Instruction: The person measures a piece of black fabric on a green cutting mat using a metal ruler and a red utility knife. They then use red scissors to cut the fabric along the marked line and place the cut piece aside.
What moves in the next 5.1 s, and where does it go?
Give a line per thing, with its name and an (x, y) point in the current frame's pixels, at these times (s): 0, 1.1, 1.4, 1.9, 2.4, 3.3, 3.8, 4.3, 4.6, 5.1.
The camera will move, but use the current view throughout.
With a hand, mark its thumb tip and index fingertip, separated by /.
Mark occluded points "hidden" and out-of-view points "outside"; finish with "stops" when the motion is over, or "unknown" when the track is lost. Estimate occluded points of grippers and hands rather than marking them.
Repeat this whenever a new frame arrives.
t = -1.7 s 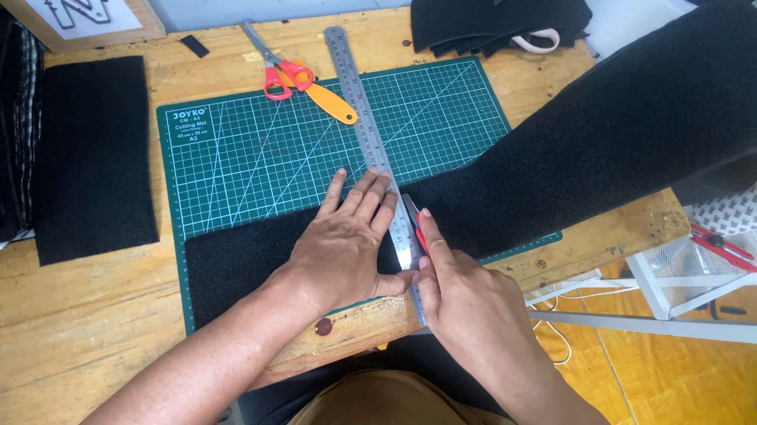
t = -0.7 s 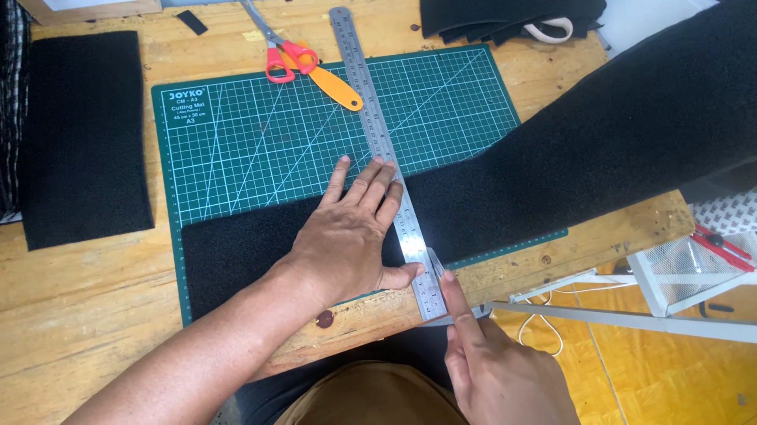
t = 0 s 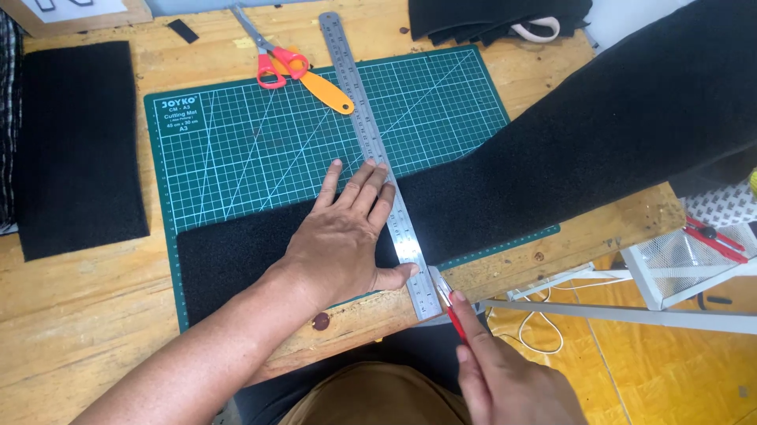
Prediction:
metal ruler: (376, 158) (378, 159) (377, 158) (376, 157) (376, 157) (360, 154) (345, 147) (325, 141) (309, 149) (314, 144)
red utility knife: (454, 316) (450, 224) (425, 221) (411, 214) (411, 215) (445, 196) (400, 123) (369, 78) (374, 102) (374, 102)
red-handled scissors: (271, 53) (271, 53) (271, 53) (271, 53) (271, 53) (271, 53) (271, 53) (271, 53) (254, 42) (267, 66)
left hand: (417, 273)/(392, 185) (414, 276)/(392, 185) (412, 275)/(392, 186) (411, 274)/(392, 184) (411, 278)/(393, 185) (384, 257)/(362, 175) (403, 254)/(373, 166) (354, 227)/(349, 176) (351, 215)/(349, 178) (365, 212)/(356, 185)
right hand: (460, 358)/(458, 295) (448, 268)/(457, 205) (429, 262)/(431, 206) (415, 250)/(420, 196) (416, 262)/(417, 204) (446, 238)/(456, 181) (408, 173)/(407, 115) (367, 113)/(373, 75) (249, 90)/(251, 47) (265, 89)/(267, 60)

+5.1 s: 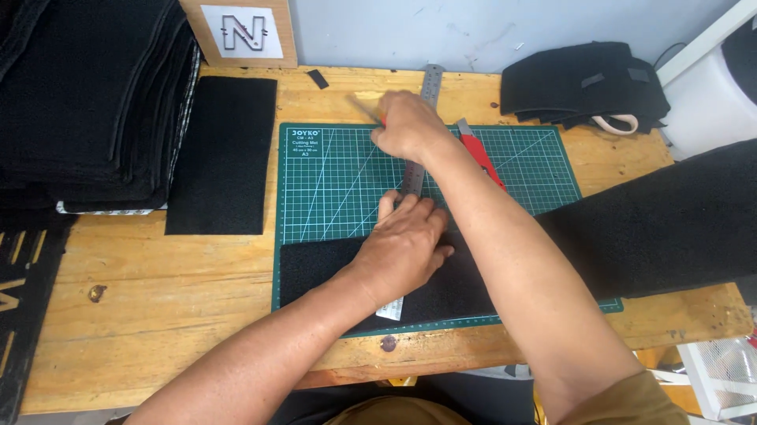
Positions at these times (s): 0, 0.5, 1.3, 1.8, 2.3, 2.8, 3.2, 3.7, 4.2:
red-handled scissors: (376, 116) (550, 156) (541, 300) (536, 373) (516, 343) (507, 320) stops
long black fabric strip: (609, 241) (659, 233) (613, 243) stops
left hand: (444, 254)/(440, 228) (458, 247)/(449, 238) (454, 242)/(449, 237) stops
right hand: (376, 134)/(380, 111) (536, 171)/(512, 170) unknown

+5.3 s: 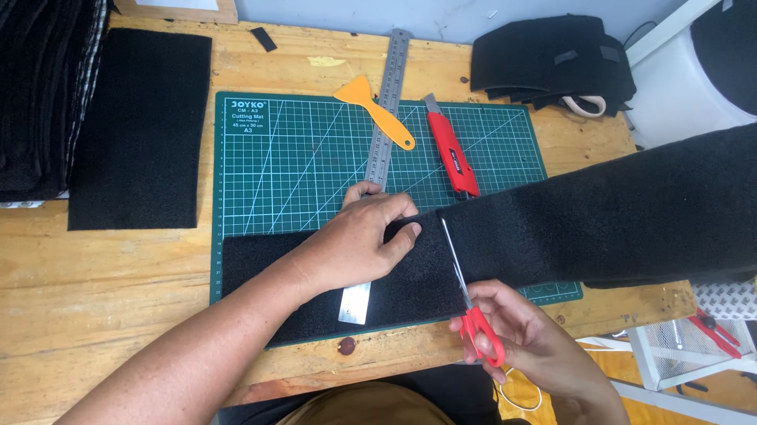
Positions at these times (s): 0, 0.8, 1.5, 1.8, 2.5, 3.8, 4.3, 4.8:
red-handled scissors: (470, 305) (468, 297) (468, 292) (468, 295) (510, 285) (484, 166) (507, 167) (507, 167)
long black fabric strip: (580, 224) (575, 221) (575, 220) (572, 221) (639, 241) stops
black fabric rectangle: hidden hidden hidden hidden (385, 283) (362, 276) (385, 275) (405, 266)
left hand: (415, 229)/(407, 230) (416, 229)/(407, 228) (415, 228)/(405, 232) (415, 228)/(407, 230) (419, 236)/(424, 217) (381, 231)/(362, 200) (377, 220)/(362, 193) (370, 207)/(362, 182)
right hand: (474, 335)/(464, 300) (475, 331)/(462, 297) (473, 319)/(459, 294) (472, 325)/(459, 292) (507, 324)/(496, 281) (481, 186)/(492, 180) (412, 260)/(447, 222) (493, 233)/(493, 219)

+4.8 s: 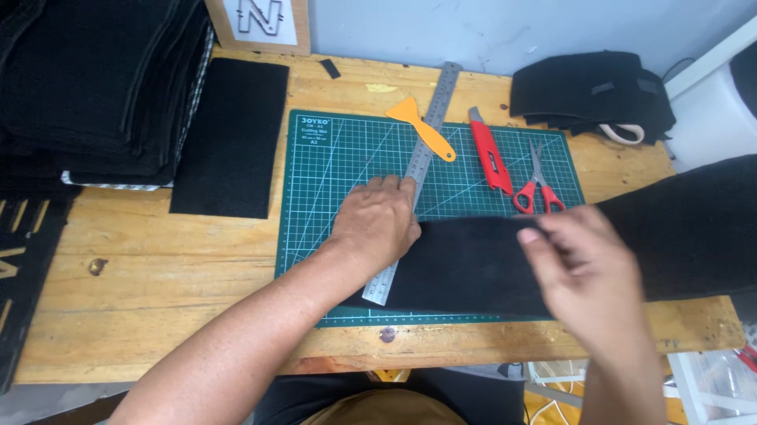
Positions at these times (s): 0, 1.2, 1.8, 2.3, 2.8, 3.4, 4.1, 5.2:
metal ruler: (415, 177) (455, 76) (455, 76) (455, 76) (455, 76) (455, 76) (455, 76) (424, 178)
long black fabric strip: (668, 236) (668, 236) (668, 236) (668, 236) (668, 236) (668, 236) (668, 236) (629, 248)
black fabric rectangle: (444, 264) (428, 192) (410, 202) (410, 203) (378, 158) (249, 106) (264, 134) (238, 136)
left hand: (411, 215)/(405, 192) (423, 141)/(426, 135) (398, 131)/(407, 120) (396, 139)/(405, 130) (344, 112)/(357, 99) (207, 76)/(212, 57) (258, 111)/(246, 95) (373, 255)/(398, 237)
right hand: (526, 238)/(527, 226) (463, 125)/(469, 103) (444, 150)/(449, 137) (448, 150)/(451, 140) (414, 174)/(426, 142) (412, 177)/(420, 142) (422, 175)/(428, 143) (496, 303)/(501, 270)

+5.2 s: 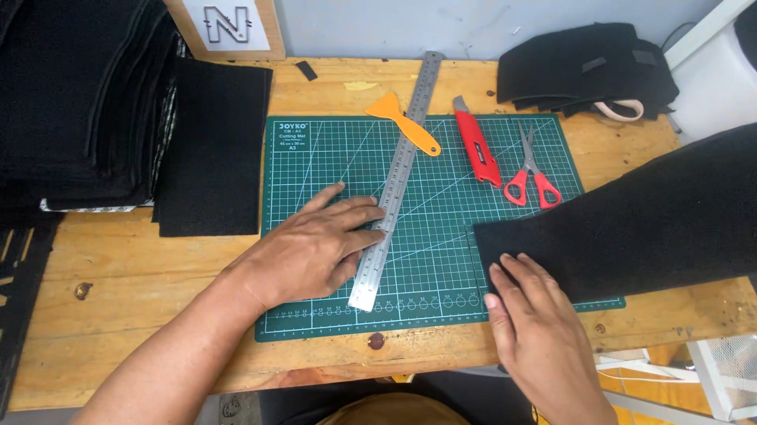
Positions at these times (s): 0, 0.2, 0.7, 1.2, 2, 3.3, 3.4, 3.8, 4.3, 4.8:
metal ruler: (399, 177) (396, 178) (395, 186) (397, 191) (408, 185) (394, 181) (394, 182) (393, 182) (380, 178) (368, 184)
long black fabric strip: (621, 236) (611, 236) (602, 235) (603, 235) (591, 226) (583, 219) (582, 220) (583, 218) (538, 223) (492, 241)
left hand: (357, 260)/(383, 239) (358, 267)/(387, 241) (378, 329)/(401, 256) (378, 340)/(407, 280) (412, 326)/(387, 288) (347, 291)/(343, 289) (345, 290)/(344, 286) (331, 283)/(336, 281) (304, 282)/(310, 277) (286, 295)/(298, 280)
right hand: (487, 301)/(491, 266) (461, 309)/(468, 265) (430, 311)/(435, 267) (427, 322)/(439, 281) (386, 338)/(387, 280) (631, 306)/(594, 248) (643, 305)/(594, 248) (681, 287)/(630, 240) (687, 282)/(625, 226) (679, 280)/(641, 220)

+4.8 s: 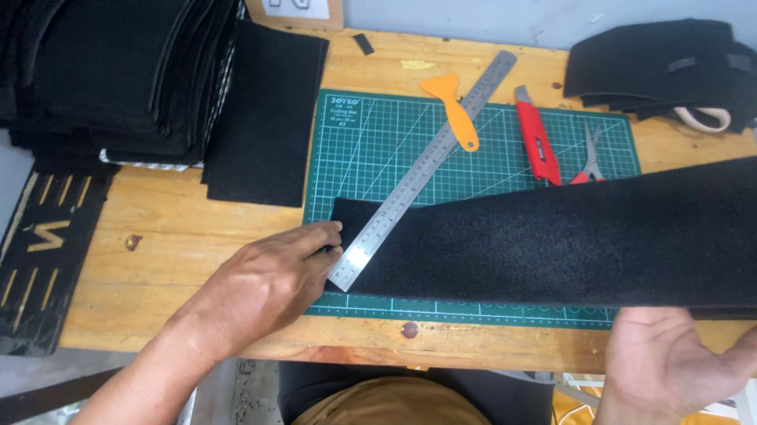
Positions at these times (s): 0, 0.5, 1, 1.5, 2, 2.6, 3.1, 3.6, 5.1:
metal ruler: (422, 170) (410, 174) stops
long black fabric strip: (550, 246) (516, 255) (517, 261) (551, 257) (553, 258) (553, 264) (551, 270) (505, 267) (470, 265)
left hand: (325, 273)/(339, 259) (300, 280)/(316, 264) (302, 279)/(317, 264) (307, 281)/(318, 265) (308, 280)/(319, 265) (308, 279)/(319, 265) (309, 284)/(320, 261) (319, 303)/(321, 266) (289, 293)/(308, 273)
right hand: outside/(723, 244) (733, 300)/(719, 245) (756, 342)/(696, 302) outside (745, 323)/(729, 333) (541, 302)/(543, 267) (556, 303)/(560, 269) (556, 303)/(552, 271) (560, 296)/(554, 268)

